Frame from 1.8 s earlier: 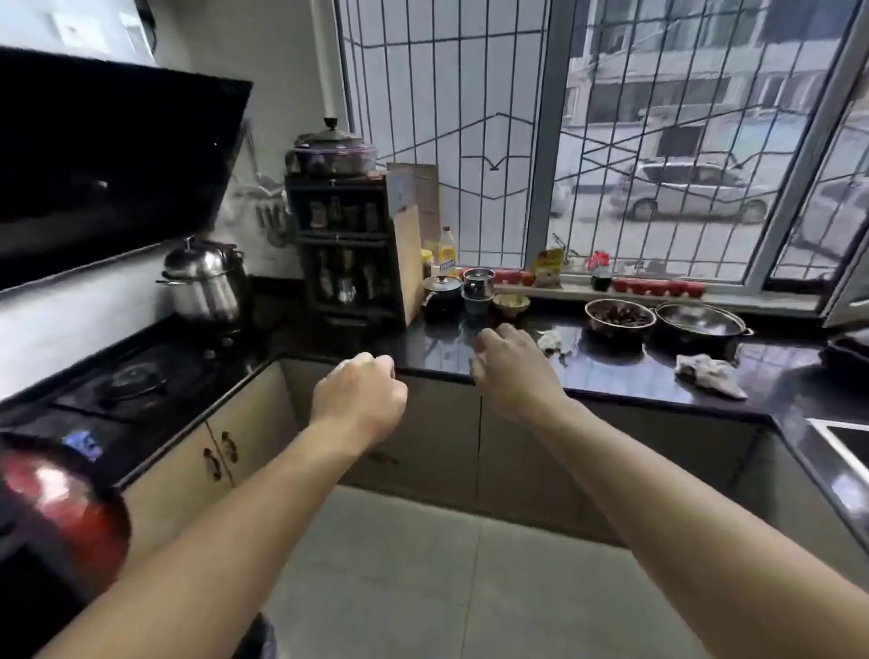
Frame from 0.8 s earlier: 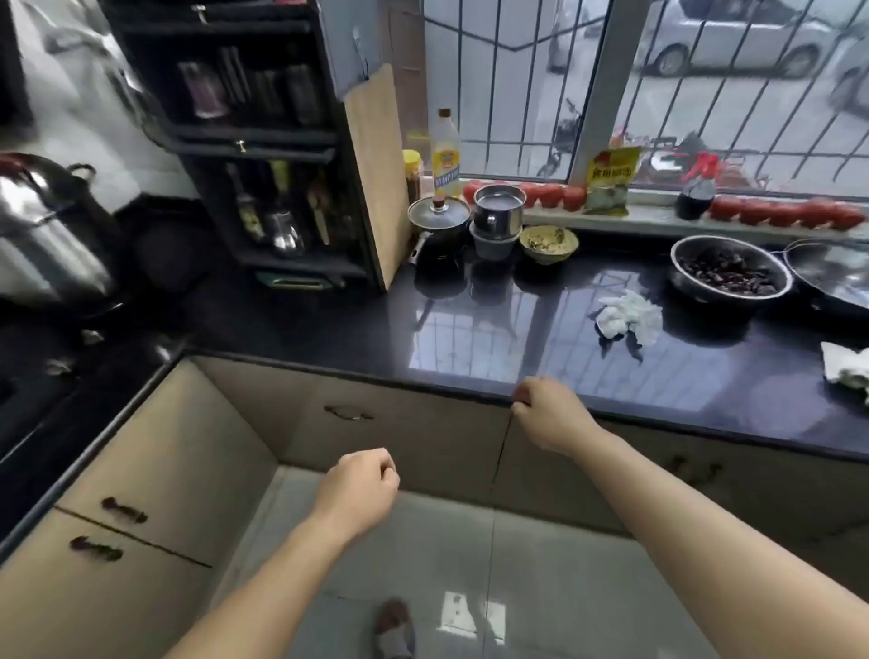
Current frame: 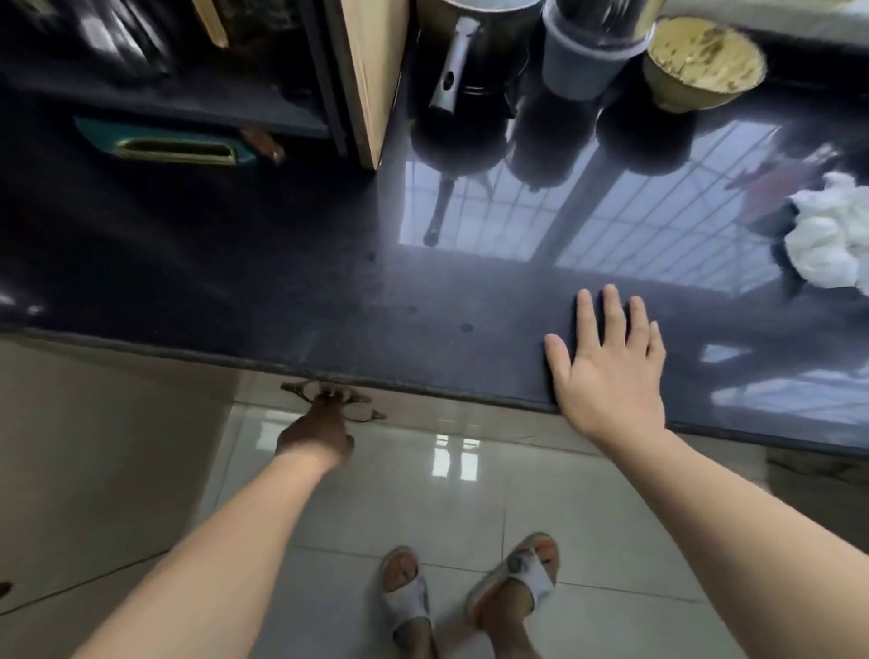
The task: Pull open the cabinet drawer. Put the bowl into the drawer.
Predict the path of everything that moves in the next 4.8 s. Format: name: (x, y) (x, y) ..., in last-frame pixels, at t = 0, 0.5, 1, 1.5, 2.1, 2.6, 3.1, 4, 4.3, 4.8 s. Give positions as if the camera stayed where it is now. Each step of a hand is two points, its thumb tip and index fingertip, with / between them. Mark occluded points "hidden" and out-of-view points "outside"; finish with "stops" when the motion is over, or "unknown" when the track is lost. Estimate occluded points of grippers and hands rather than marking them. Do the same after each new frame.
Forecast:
cabinet drawer with wire dish rack: (326, 390) (323, 392) (325, 419) (319, 445) (312, 463) (299, 468) (312, 473) stops
left hand: (345, 432)/(337, 390) (340, 448)/(331, 410) (311, 523)/(305, 514) outside/(241, 581) outside outside outside outside outside unknown
right hand: (556, 333)/(590, 293) (554, 336)/(589, 295) (554, 337)/(586, 298) outside/(483, 611) outside outside unknown

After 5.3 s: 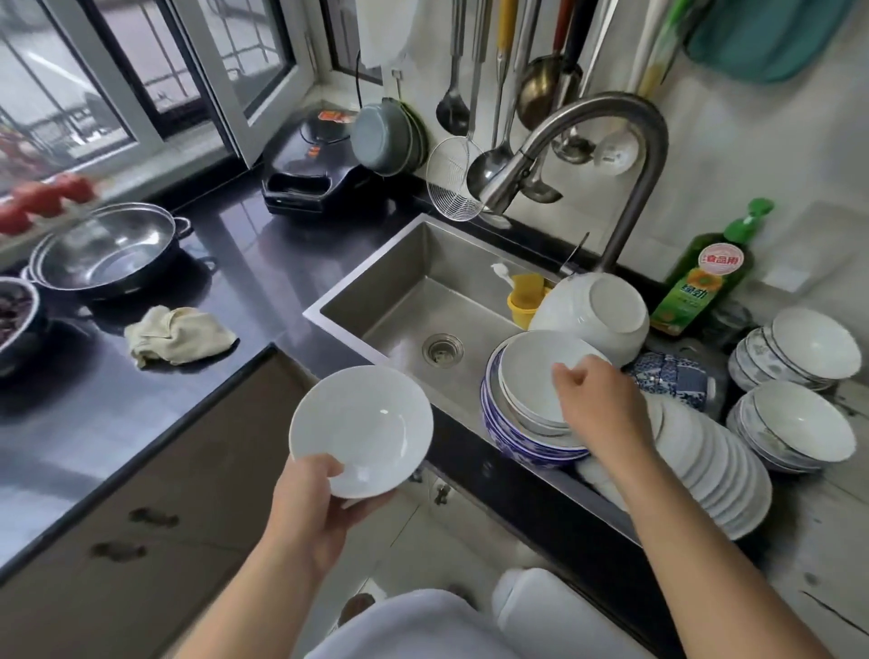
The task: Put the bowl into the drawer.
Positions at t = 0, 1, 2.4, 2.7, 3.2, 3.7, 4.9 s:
plain white bowl: (361, 431) (350, 457) hidden outside outside outside hidden
plain white bowl: (550, 376) (570, 347) outside outside outside outside outside
left hand: (345, 474)/(336, 431) (330, 500)/(321, 465) unknown
right hand: (564, 362)/(576, 385) (620, 376)/(611, 384) outside outside outside outside outside

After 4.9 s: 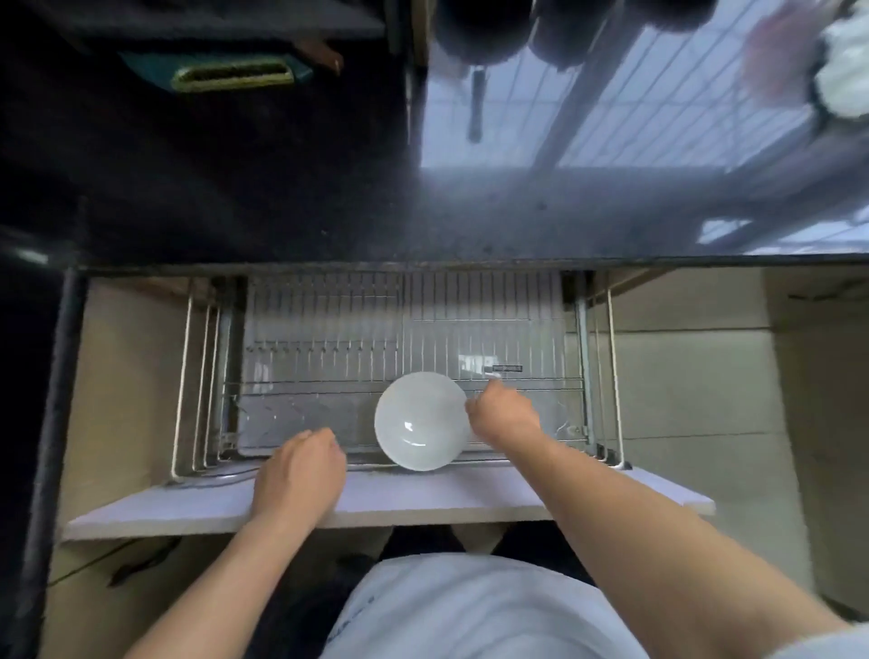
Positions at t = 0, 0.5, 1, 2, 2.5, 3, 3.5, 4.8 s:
left hand: (322, 444)/(329, 458) outside outside outside outside outside outside outside
right hand: (477, 402)/(487, 403) outside outside outside outside outside outside outside

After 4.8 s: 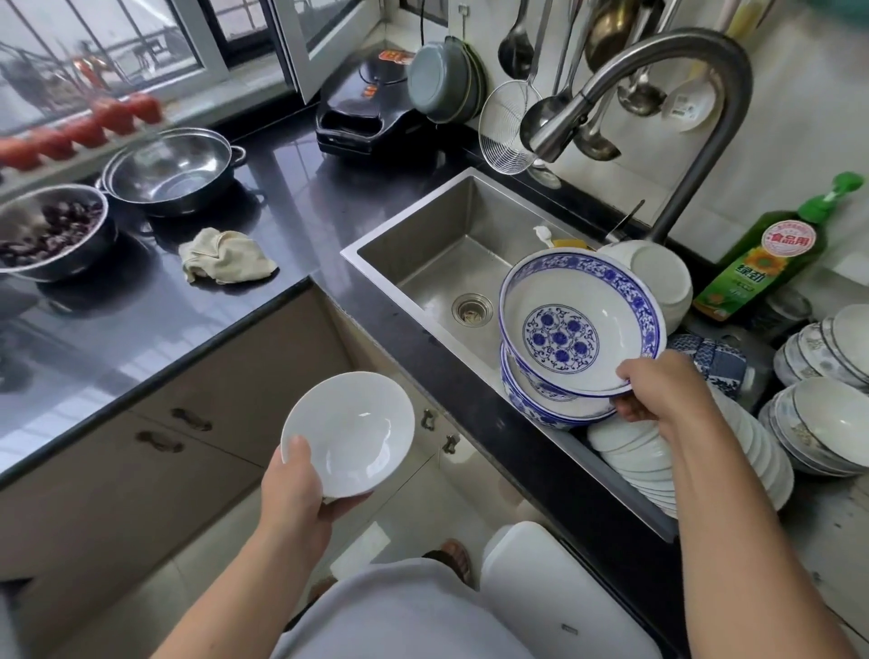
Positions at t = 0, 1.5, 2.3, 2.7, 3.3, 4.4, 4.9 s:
plain white bowl: (348, 433) outside outside outside outside outside outside
blue-and-white patterned bowl: (581, 322) outside outside outside outside outside outside
left hand: (299, 440)/(310, 425) outside outside outside outside outside outside
right hand: (624, 376)/(621, 374) outside outside outside outside outside outside

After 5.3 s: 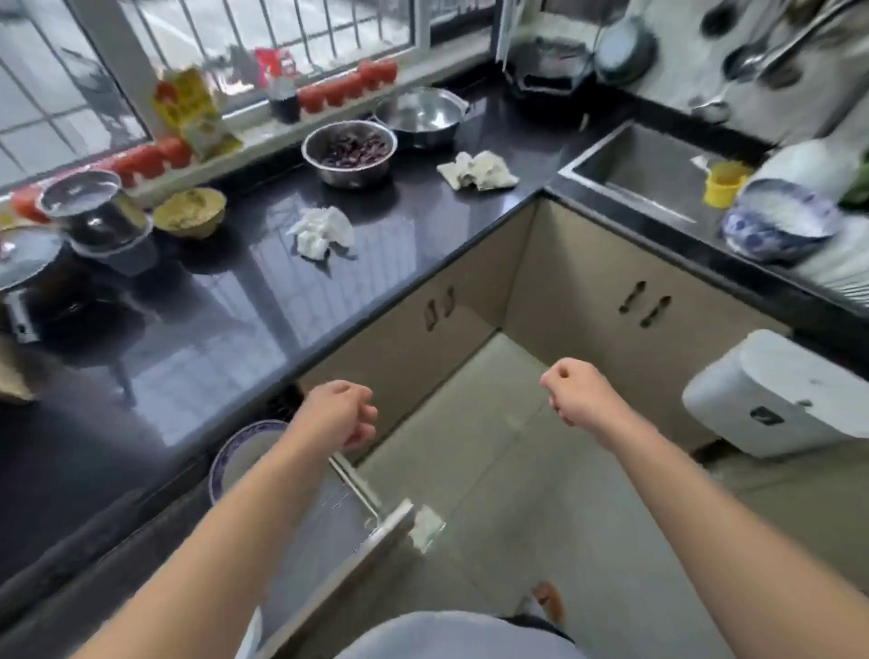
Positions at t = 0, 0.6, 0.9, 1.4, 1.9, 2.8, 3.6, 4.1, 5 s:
blue-and-white patterned bowl: (783, 215) (783, 215) (783, 215) (783, 215) (783, 216) (771, 190) (672, 216) (620, 223) (376, 546)
blue-and-white patterned bowl: hidden hidden hidden hidden hidden (856, 177) (788, 214) (747, 234) (517, 375)
left hand: (374, 390)/(381, 396) (662, 248)/(674, 253) (658, 184)/(668, 191) (713, 169)/(722, 175) (722, 180)/(732, 186) (767, 158)/(760, 172) (703, 227)/(671, 222) (662, 240)/(622, 237) (445, 602)/(391, 589)
right hand: (557, 380)/(555, 389) (779, 240)/(770, 249) (777, 188)/(772, 193) (846, 221)/(857, 239) (831, 234)/(829, 236) (829, 202)/(825, 202) (795, 234)/(781, 234) (775, 264)/(759, 259) (559, 403)/(540, 391)

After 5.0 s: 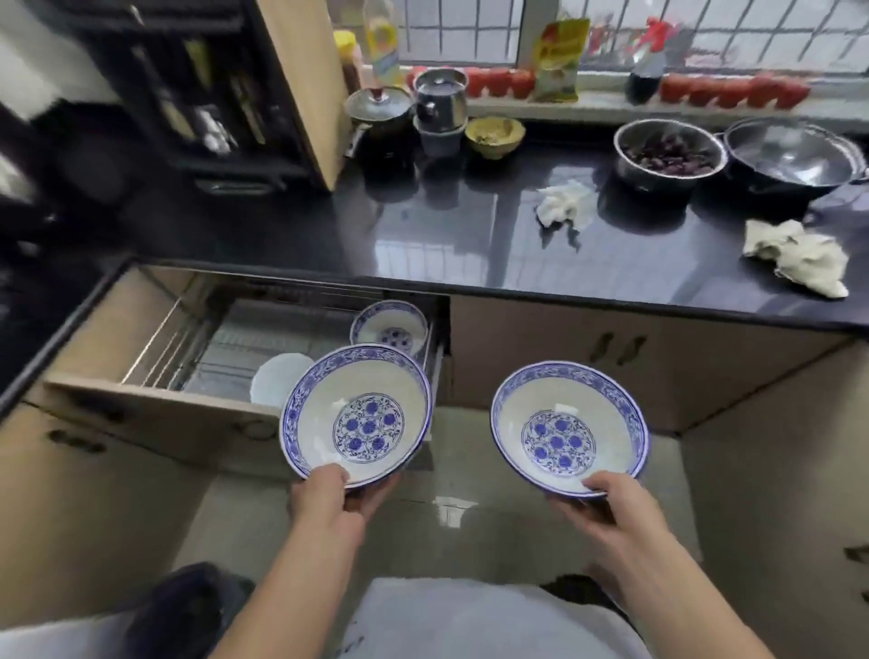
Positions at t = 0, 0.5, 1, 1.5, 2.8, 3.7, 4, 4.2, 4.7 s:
blue-and-white patterned bowl: (356, 416) (238, 370) (208, 333) (249, 329) (270, 331) (267, 332) (276, 332) (285, 330) (357, 330)
blue-and-white patterned bowl: (569, 428) (400, 350) (343, 340) (368, 323) (387, 333) (387, 334) (381, 331) (372, 324) (356, 289)
left hand: (347, 484)/(337, 445) (223, 413)/(207, 392) (183, 359)/(179, 342) (223, 350)/(230, 343) (241, 352)/(248, 346) (243, 355)/(249, 347) (249, 353)/(256, 347) (256, 349)/(264, 341) (323, 332)/(333, 330)
right hand: (578, 486)/(581, 466) (414, 387)/(415, 380) (354, 359)/(358, 367) (385, 340)/(374, 345) (405, 347)/(399, 364) (403, 352)/(411, 355) (401, 344)/(393, 357) (390, 331)/(386, 357) (398, 345)/(400, 353)

